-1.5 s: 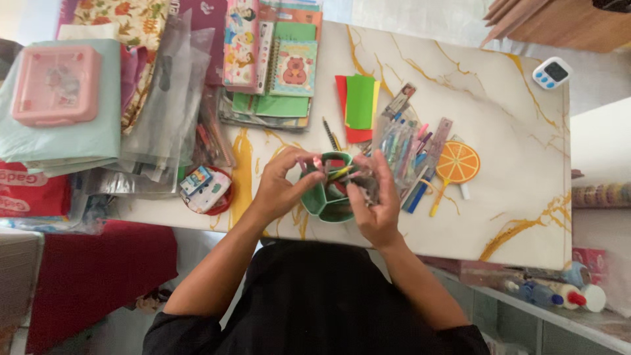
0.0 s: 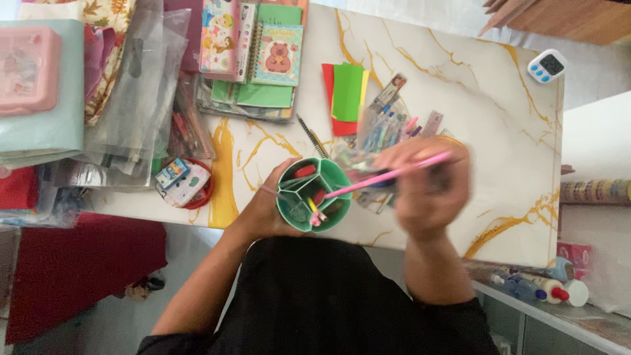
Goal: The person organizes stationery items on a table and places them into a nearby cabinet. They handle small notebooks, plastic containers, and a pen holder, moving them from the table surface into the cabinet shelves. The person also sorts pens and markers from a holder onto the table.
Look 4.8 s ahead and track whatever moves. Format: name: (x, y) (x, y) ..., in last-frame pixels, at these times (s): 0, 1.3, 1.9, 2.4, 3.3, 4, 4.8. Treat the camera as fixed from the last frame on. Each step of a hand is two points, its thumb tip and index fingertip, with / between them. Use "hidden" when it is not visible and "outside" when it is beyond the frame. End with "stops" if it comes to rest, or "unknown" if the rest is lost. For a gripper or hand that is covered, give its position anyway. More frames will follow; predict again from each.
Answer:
green compartment pen holder: (314, 194) (292, 184) (281, 196) (249, 187) (279, 188) (273, 185) (273, 185)
bunch of pink and dark pencils: (399, 175) (314, 156) stops
yellow and purple pencil pair: (315, 210) (291, 209) (390, 181) (322, 141) (294, 124) stops
light pink pencil: (270, 190) (300, 234) (277, 246) (248, 237) (274, 231) (424, 200) (403, 175)
clear plastic set square: (294, 203) hidden (262, 193) (226, 179) (255, 183) (236, 172) (367, 192)
left hand: (310, 235)/(298, 160) (294, 226)/(279, 153) (285, 225)/(261, 158) (264, 231)/(243, 155) (268, 211)/(243, 164) (209, 176)/(216, 167) (363, 189)/(366, 170)
right hand: (409, 161)/(418, 160) (271, 212)/(276, 187) (471, 156)/(446, 162) (305, 109)/(322, 100) (280, 249)/(271, 238) (462, 178)/(449, 167) (367, 205)/(366, 182)

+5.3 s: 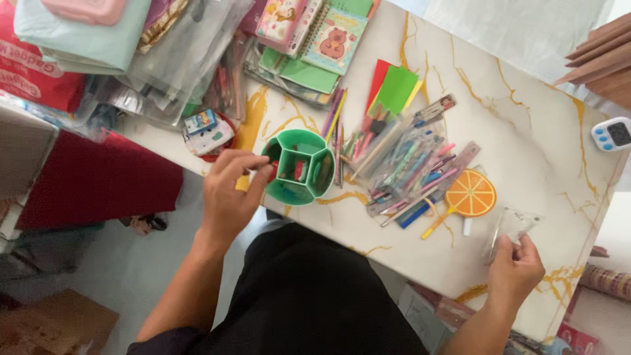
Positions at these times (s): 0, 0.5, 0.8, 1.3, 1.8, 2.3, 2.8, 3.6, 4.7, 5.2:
green compartment pen holder: (297, 167) (297, 167) (297, 167) (309, 174) (300, 172) (305, 169) stops
clear plastic set square: (511, 232) (497, 233) stops
clear ruler piece with black edge: hidden hidden hidden (283, 154) (260, 147) (314, 200) (513, 258) (518, 250) (384, 195) (415, 220)
left hand: (268, 168)/(264, 160) (270, 160)/(264, 153) (271, 156)/(268, 149) (284, 162)/(282, 151) (272, 148)/(266, 144) (294, 197)/(296, 189) (273, 153)/(270, 139) (282, 146)/(279, 133) (375, 208)/(377, 172) (369, 185)/(393, 192)
right hand: (504, 238)/(519, 233) (437, 215)/(446, 213) (343, 214)/(366, 197) (298, 213)/(337, 172) (291, 209)/(325, 176) (329, 227)/(347, 184) (522, 255)/(538, 253) (542, 268)/(541, 265) (464, 228)/(422, 207) (430, 222)/(440, 200)

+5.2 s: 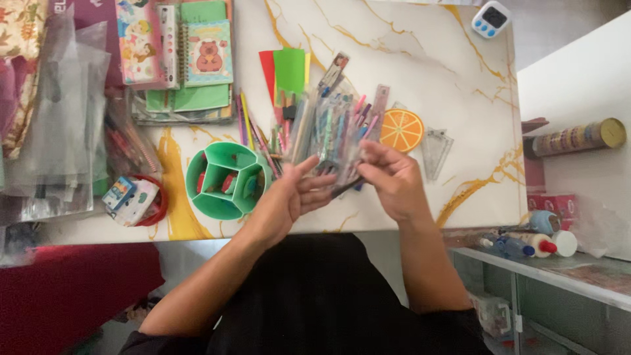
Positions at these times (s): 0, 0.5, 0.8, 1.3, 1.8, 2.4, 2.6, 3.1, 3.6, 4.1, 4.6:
green compartment pen holder: (227, 180) (227, 180) (227, 180) (227, 180) (227, 180) (225, 192) (231, 191) (255, 187) (277, 220) (307, 223) (319, 219)
clear ruler piece with black edge: (353, 173) (376, 158) (417, 147) (429, 159) stops
left hand: (288, 163)/(319, 158) (306, 193)/(315, 166) (311, 210)/(304, 159) (241, 269)/(246, 218) (188, 208)/(180, 195) (213, 216)/(184, 182) (220, 213)/(175, 164) (253, 224)/(217, 164) (266, 256)/(256, 184) (288, 255)/(305, 180) (296, 253)/(321, 178)
right hand: (363, 168)/(362, 144) (388, 155)/(386, 139) (431, 151)/(435, 136) (464, 150)/(469, 136) (255, 179)/(252, 168) (202, 185)/(209, 182) (216, 184)/(220, 180) (231, 196)/(233, 190) (272, 232)/(272, 212) (326, 229)/(310, 214) (332, 239)/(325, 216)

